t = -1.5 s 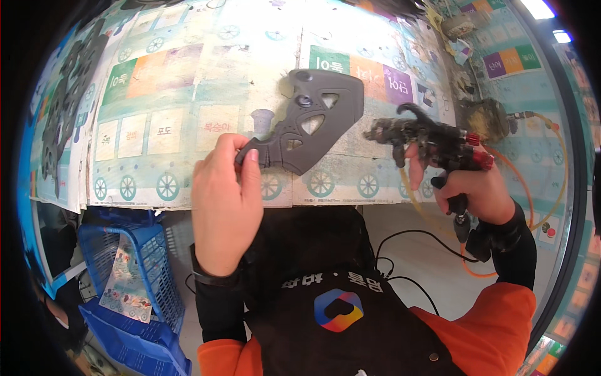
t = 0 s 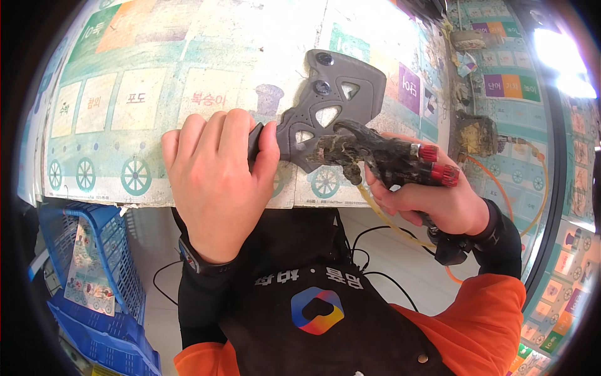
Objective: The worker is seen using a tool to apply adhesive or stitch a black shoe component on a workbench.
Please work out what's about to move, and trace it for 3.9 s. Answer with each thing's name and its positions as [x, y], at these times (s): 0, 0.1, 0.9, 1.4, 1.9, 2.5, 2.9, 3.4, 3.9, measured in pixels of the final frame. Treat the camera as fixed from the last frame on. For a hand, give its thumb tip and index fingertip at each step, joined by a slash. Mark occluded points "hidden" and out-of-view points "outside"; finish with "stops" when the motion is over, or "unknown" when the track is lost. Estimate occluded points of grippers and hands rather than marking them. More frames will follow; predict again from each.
black glue spray gun with red knobs: [390, 158] [394, 156] [422, 129] [434, 111] [435, 96] [422, 91] [421, 113] [410, 113] [404, 133]
right hand: [394, 200]/[364, 153] [396, 199]/[366, 161] [417, 171]/[402, 157] [425, 150]/[413, 136] [427, 137]/[417, 124] [414, 132]/[404, 122] [417, 152]/[406, 139] [410, 156]/[398, 144] [406, 180]/[389, 159]

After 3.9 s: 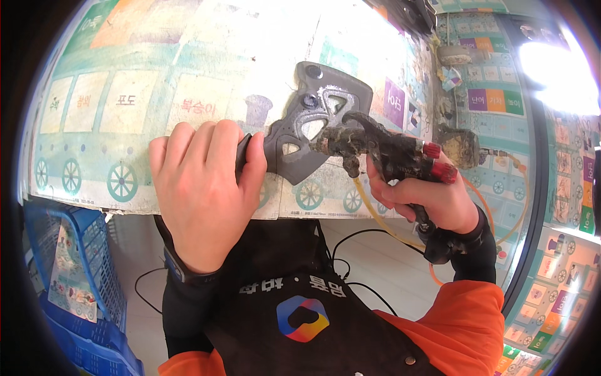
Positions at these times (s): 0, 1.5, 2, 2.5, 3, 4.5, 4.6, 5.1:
black glue spray gun with red knobs: [393, 152] [447, 169] [468, 175] [467, 172] [461, 165] [433, 176] [423, 178] [390, 183]
dark grey shoe panel with cutouts: hidden hidden hidden outside outside [347, 134] [339, 130] [343, 130]
right hand: [390, 195]/[374, 174] [452, 197]/[436, 164] [464, 203]/[457, 171] [460, 194]/[453, 165] [455, 190]/[447, 159] [432, 208]/[414, 178] [425, 214]/[402, 186] [398, 221]/[374, 194]

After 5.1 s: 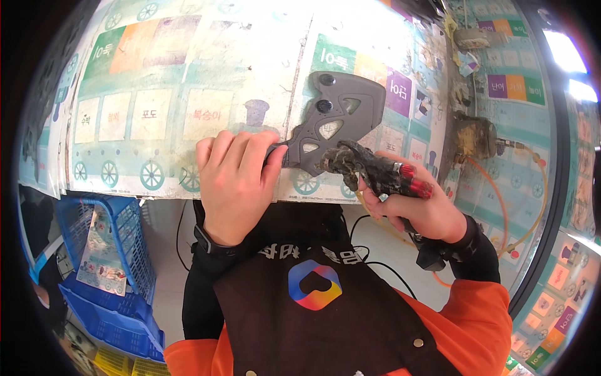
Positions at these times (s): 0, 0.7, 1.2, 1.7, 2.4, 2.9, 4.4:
black glue spray gun with red knobs: [378, 172] [380, 170] [396, 162] [409, 148] [422, 123] [415, 116] [391, 147]
right hand: [385, 208]/[363, 182] [381, 206]/[368, 184] [393, 194]/[376, 168] [405, 179]/[394, 162] [418, 154]/[407, 142] [410, 145]/[400, 134] [389, 181]/[373, 151]

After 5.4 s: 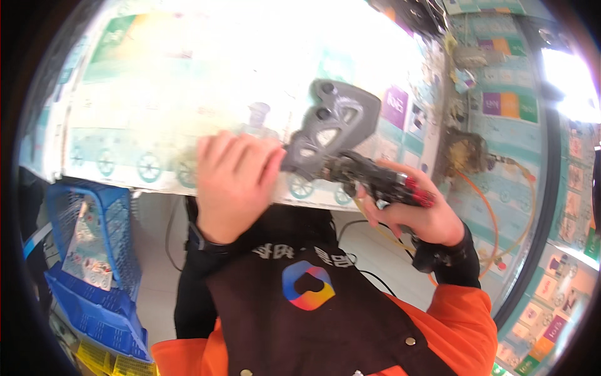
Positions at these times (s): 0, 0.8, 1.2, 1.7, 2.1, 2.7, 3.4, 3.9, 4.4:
black glue spray gun with red knobs: [380, 180] [444, 172] [404, 174] [395, 198] [393, 195] [371, 178] [444, 189] [446, 200] [414, 184]
dark grey shoe panel with cutouts: hidden outside outside outside outside outside hidden [340, 131] [340, 137]
right hand: [382, 214]/[365, 168] [439, 205]/[422, 168] [400, 203]/[396, 175] [377, 210]/[376, 192] [375, 206]/[374, 186] [376, 202]/[371, 177] [431, 207]/[437, 178] [440, 229]/[429, 197] [411, 214]/[392, 184]

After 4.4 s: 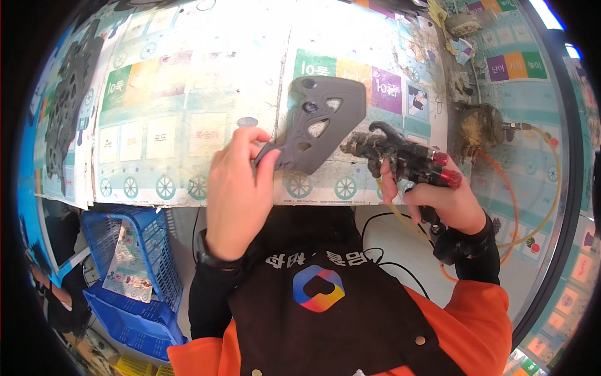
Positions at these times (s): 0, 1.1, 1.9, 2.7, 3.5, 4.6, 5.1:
black glue spray gun with red knobs: [408, 160] [366, 170] [388, 147] [400, 117] [384, 109] [372, 134] [375, 152]
dark grey shoe panel with cutouts: [319, 124] [310, 127] [311, 126] [312, 125] [308, 124] stops
left hand: [276, 154]/[263, 141] [263, 155]/[260, 143] stops
right hand: [410, 194]/[384, 164] [366, 204]/[350, 162] [383, 179]/[370, 152] [396, 147]/[388, 136] [380, 143]/[371, 132] [368, 167]/[356, 148] [372, 186]/[361, 146]

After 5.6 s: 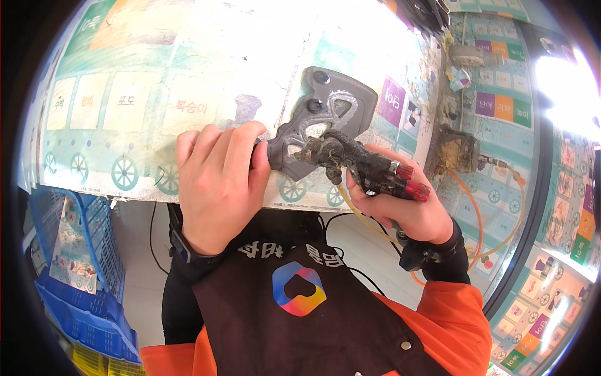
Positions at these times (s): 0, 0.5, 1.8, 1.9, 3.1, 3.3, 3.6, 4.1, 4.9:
black glue spray gun with red knobs: [368, 167] [434, 151] [465, 182] [465, 182] [384, 185] [370, 181] [362, 177] [366, 177] [387, 170]
dark grey shoe panel with cutouts: [322, 123] [315, 104] hidden hidden hidden hidden hidden hidden hidden
dark grey shoe panel with cutouts: hidden hidden outside [319, 26] [322, 119] stops
left hand: [256, 146]/[257, 130] [226, 141]/[226, 124] unknown
right hand: [365, 201]/[352, 168] [437, 196]/[412, 150] [453, 211]/[447, 177] [452, 212]/[445, 178] [386, 221]/[366, 188] [376, 220]/[352, 189] [365, 215]/[344, 181] [365, 213]/[348, 188] [378, 200]/[365, 172]

